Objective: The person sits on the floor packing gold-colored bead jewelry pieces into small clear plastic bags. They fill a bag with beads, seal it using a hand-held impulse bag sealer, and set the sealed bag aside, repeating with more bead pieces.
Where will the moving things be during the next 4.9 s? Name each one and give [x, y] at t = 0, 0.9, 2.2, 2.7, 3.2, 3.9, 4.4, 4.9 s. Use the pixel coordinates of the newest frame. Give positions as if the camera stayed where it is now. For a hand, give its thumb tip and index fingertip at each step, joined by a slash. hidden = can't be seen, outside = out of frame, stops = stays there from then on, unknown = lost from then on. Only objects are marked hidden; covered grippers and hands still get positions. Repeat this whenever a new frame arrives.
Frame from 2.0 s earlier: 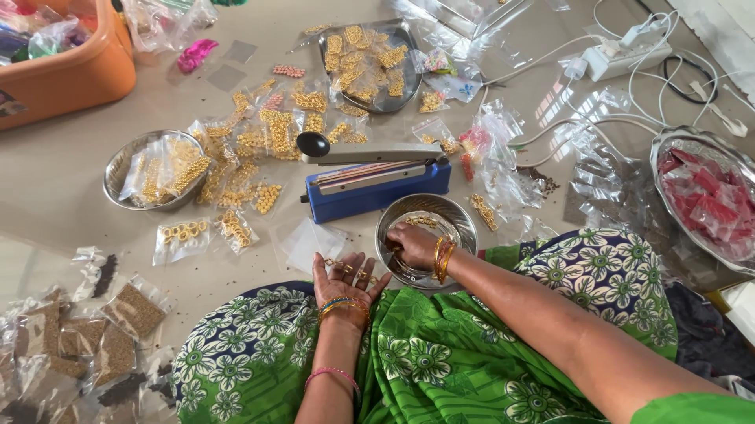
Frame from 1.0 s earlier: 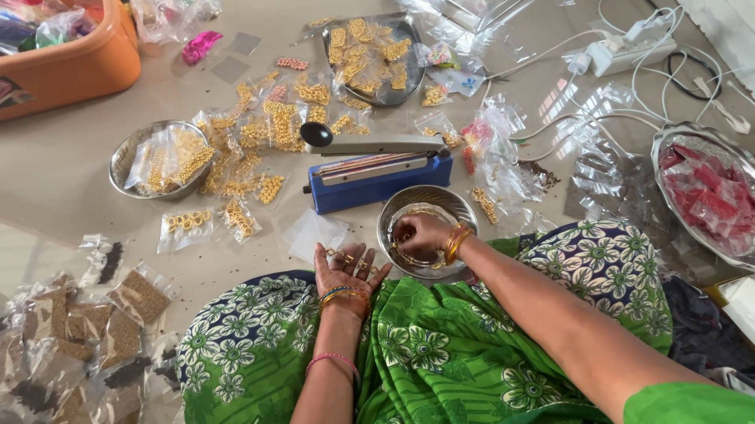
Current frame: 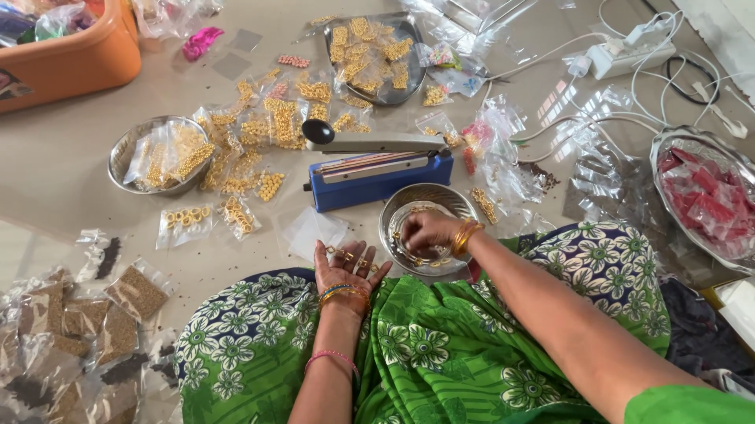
string of gold beads: [353, 259] [354, 262] [354, 252] [277, 243] [244, 246] [334, 244] [341, 245] [337, 240]
left hand: [315, 244]/[351, 246] [319, 244]/[352, 245] [321, 243]/[356, 242] [237, 247]/[274, 234] [199, 253]/[240, 230] [299, 234]/[333, 227] [321, 236]/[335, 230] [317, 240]/[339, 229]
right hand: [410, 239]/[407, 232] [402, 239]/[401, 231] [377, 209]/[381, 204] [326, 224]/[321, 219] [278, 240]/[271, 229] [350, 204]/[352, 198] [365, 206]/[366, 198] [385, 184]/[379, 179]

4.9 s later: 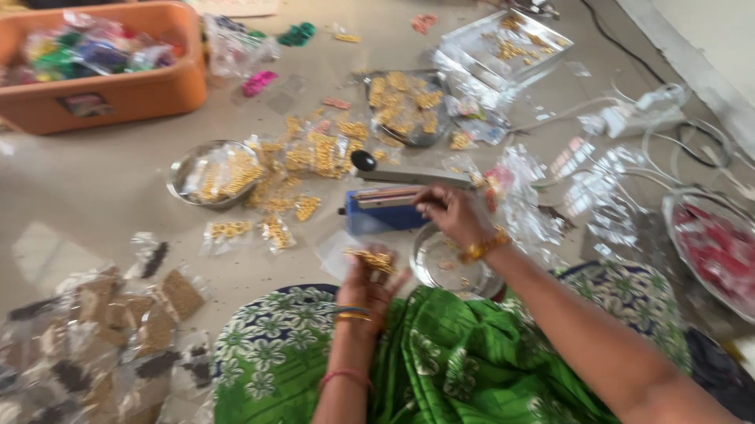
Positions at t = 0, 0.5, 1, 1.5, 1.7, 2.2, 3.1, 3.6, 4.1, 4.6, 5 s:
string of gold beads: [373, 259] [369, 262] [372, 266] [369, 268] [369, 270] [367, 271] [376, 271] [380, 269] [384, 271] [387, 269] [392, 268]
left hand: [355, 257]/[375, 250] [352, 259]/[370, 251] [353, 262]/[373, 256] [350, 264]/[370, 259] [350, 266]/[369, 260] [348, 266]/[367, 260] [356, 264]/[376, 258] [359, 261]/[382, 255] [362, 260]/[386, 256] [363, 259]/[389, 257] [385, 266]/[393, 258]
right hand: [422, 210]/[417, 205] [451, 249]/[449, 233] [446, 248]/[444, 239] [433, 260]/[426, 249] [435, 258]/[430, 247] [455, 221]/[451, 219] [429, 237]/[427, 234] [396, 233]/[395, 228] [399, 248]/[396, 241] [393, 245]/[390, 241] [410, 253]/[412, 246]

